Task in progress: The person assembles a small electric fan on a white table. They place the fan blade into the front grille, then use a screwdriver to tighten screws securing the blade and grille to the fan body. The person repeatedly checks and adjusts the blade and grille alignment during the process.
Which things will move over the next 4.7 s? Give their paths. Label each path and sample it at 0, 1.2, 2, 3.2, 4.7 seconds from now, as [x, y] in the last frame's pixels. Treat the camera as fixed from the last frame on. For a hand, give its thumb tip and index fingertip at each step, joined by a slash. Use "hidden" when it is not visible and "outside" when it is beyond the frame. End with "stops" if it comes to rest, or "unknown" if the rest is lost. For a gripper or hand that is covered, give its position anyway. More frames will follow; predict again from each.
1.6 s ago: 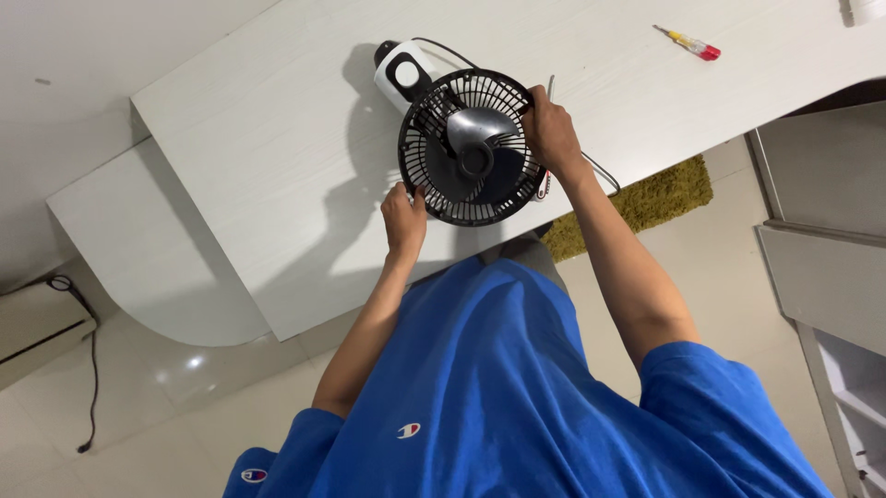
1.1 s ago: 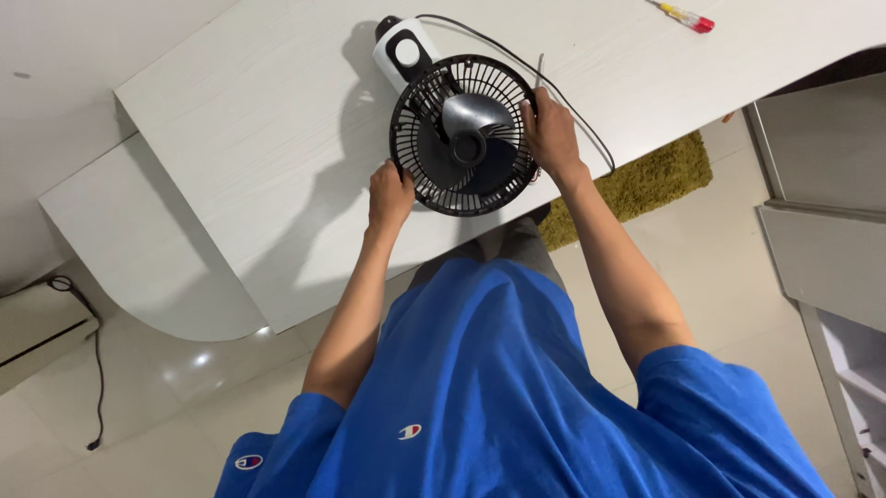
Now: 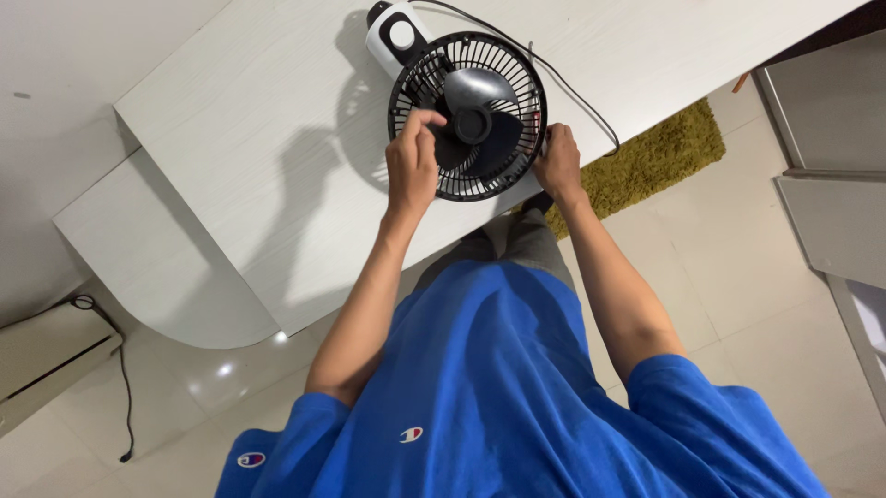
long screwdriver with red and white handle: [541, 138] [535, 177] [504, 214] [481, 231] [442, 222]
left hand: [424, 130]/[441, 126] [441, 165]/[450, 147] [425, 161]/[430, 141] [422, 150]/[433, 148] [430, 151]/[433, 156]
right hand: [530, 141]/[548, 133] [547, 207]/[549, 195] [532, 246]/[528, 225] [497, 262]/[507, 243] [441, 253]/[458, 242]

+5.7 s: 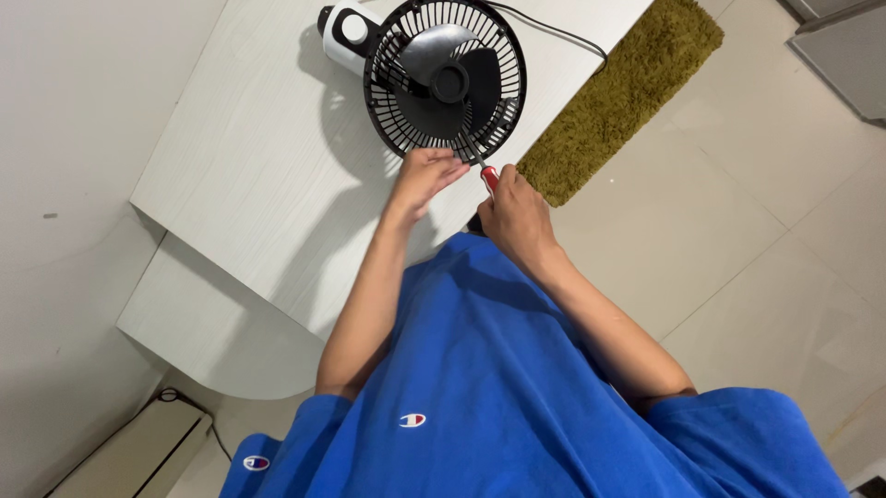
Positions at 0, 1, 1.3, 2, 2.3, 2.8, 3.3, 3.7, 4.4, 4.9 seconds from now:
long screwdriver with red and white handle: [487, 172] [478, 170] [476, 170] [476, 170] [475, 156] [475, 129] [474, 114] [479, 112] [486, 123] [490, 139]
left hand: [453, 158]/[458, 150] [460, 103]/[475, 60] [460, 104]/[475, 60] [461, 109]/[478, 65] [460, 111]/[477, 65] [458, 111]/[477, 66] [455, 119]/[469, 72] [455, 121]/[471, 75] [459, 123]/[475, 76] [468, 131]/[476, 84]
right hand: [492, 199]/[506, 186] [483, 193]/[496, 176] [484, 190]/[496, 173] [482, 187]/[496, 173] [481, 170]/[496, 163] [490, 142]/[490, 108] [478, 125]/[482, 83] [470, 121]/[491, 97] [482, 136]/[496, 113] [492, 156]/[498, 115]

